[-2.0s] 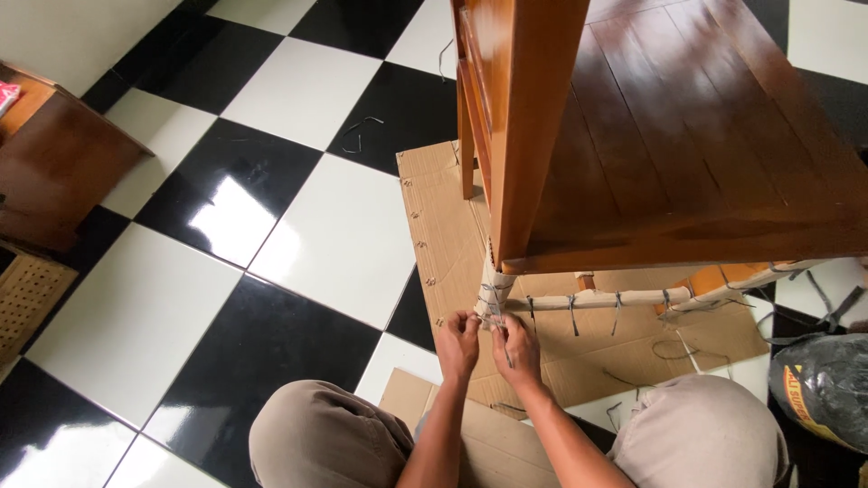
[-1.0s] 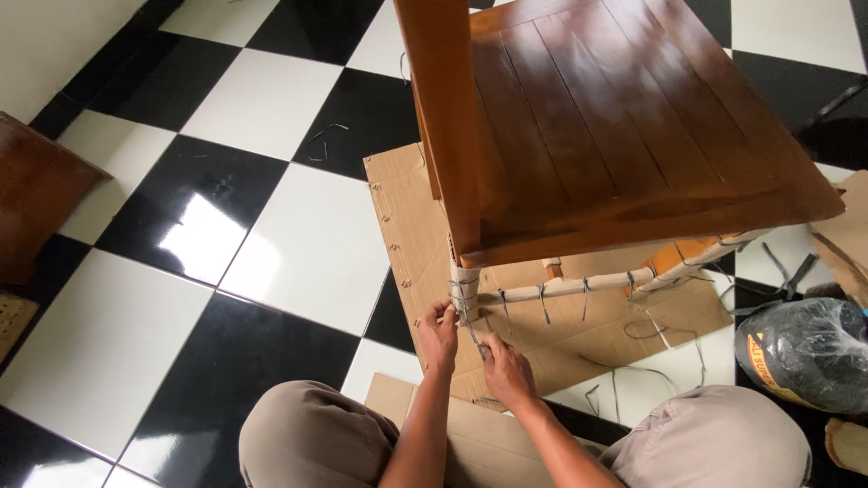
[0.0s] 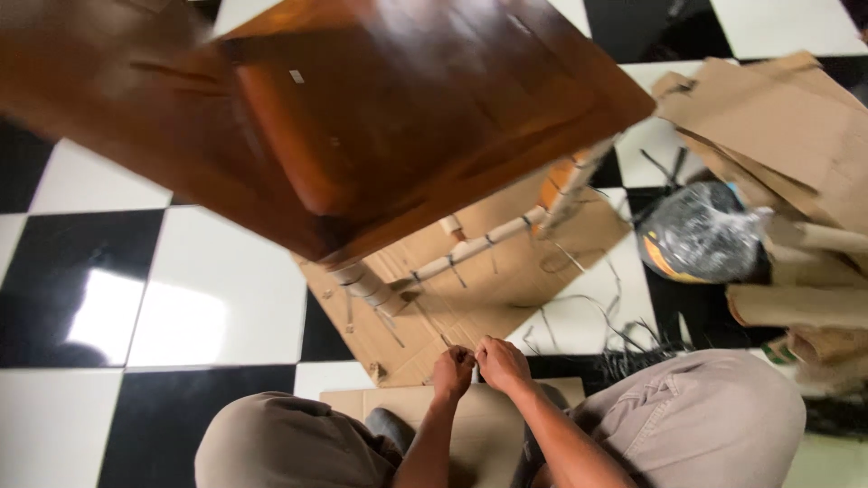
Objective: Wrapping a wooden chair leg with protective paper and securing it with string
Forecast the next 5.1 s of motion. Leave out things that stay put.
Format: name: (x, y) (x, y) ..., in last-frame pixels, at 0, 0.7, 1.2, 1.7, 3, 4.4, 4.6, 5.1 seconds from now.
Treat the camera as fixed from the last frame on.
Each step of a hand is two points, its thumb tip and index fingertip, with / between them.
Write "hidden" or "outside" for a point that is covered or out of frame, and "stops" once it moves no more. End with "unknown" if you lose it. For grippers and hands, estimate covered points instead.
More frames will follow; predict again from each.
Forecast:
dark raffia string piece: hidden hidden (618, 335) (572, 321) (478, 330) (422, 286) (431, 291) (428, 293)
left hand: (470, 355)/(470, 358) (495, 358)/(493, 358) (501, 356)/(500, 359) (504, 348)/(505, 349) (455, 319)/(460, 322) (376, 297)/(375, 290) (374, 299)/(367, 311) (367, 283)/(365, 290)
right hand: (482, 353)/(484, 357) (548, 342)/(556, 338) (610, 351)/(618, 340) (573, 324)/(580, 319) (497, 337)/(502, 346) (436, 295)/(434, 303) (417, 286)/(419, 289) (418, 285)/(424, 289)

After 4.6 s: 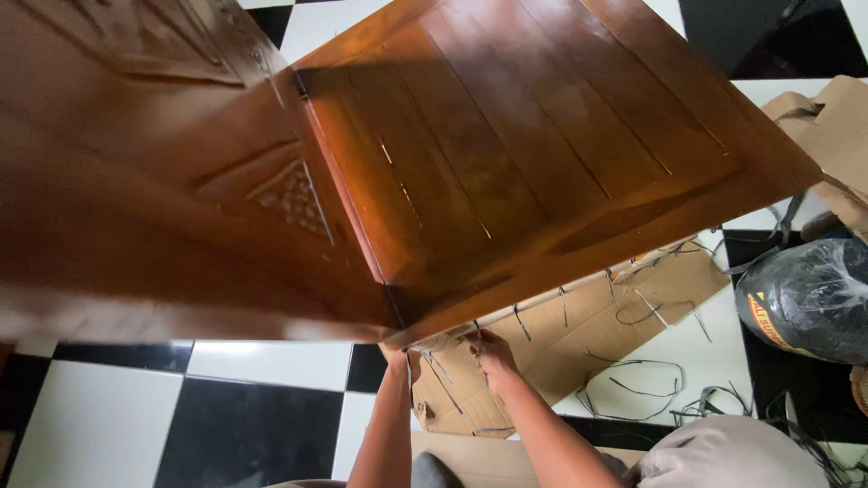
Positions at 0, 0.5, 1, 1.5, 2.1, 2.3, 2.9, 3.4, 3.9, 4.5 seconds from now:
dark raffia string piece: (476, 332) (473, 335) (481, 340) (449, 376) (454, 386) (453, 387) (452, 390) (453, 382) (459, 380) (454, 386)
left hand: (411, 329)/(402, 338) (407, 317)/(403, 322) (403, 348)/(401, 350) (422, 390)/(427, 389) (448, 395)/(449, 397) (452, 398)/(453, 402) (454, 394)/(452, 399) (443, 399)/(445, 405) (457, 404)/(456, 403) (444, 397)/(447, 396)
right hand: (466, 338)/(467, 339) (463, 327)/(468, 329) (477, 366)/(480, 373) (462, 391)/(462, 380) (464, 395)/(466, 396) (466, 400)/(466, 403) (461, 413)/(458, 413) (470, 397)/(468, 394) (456, 376)/(460, 373) (467, 387)/(460, 382)

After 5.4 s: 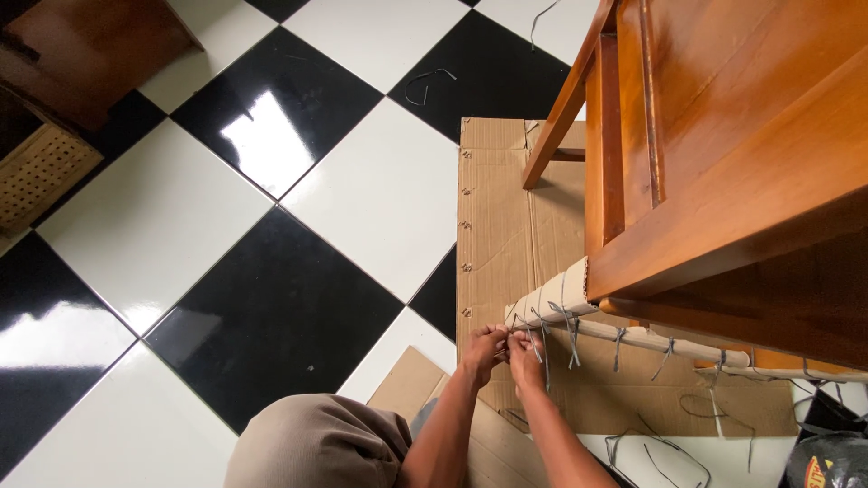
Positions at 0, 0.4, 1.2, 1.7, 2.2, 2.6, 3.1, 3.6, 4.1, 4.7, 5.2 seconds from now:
left hand: (507, 330)/(505, 332) (501, 341)/(506, 329) (488, 320)/(487, 324) (497, 321)/(496, 323) (508, 341)/(509, 341) (507, 348)/(508, 344) (499, 343)/(502, 344) (503, 330)/(506, 327) (505, 330)/(505, 338) stops
right hand: (510, 338)/(504, 338) (509, 337)/(504, 334) (519, 351)/(519, 349) (515, 357)/(515, 356) (513, 354)/(510, 350) (508, 330)/(510, 336) (512, 334)/(511, 327) (513, 334)/(509, 326) (512, 339)/(510, 334) stops

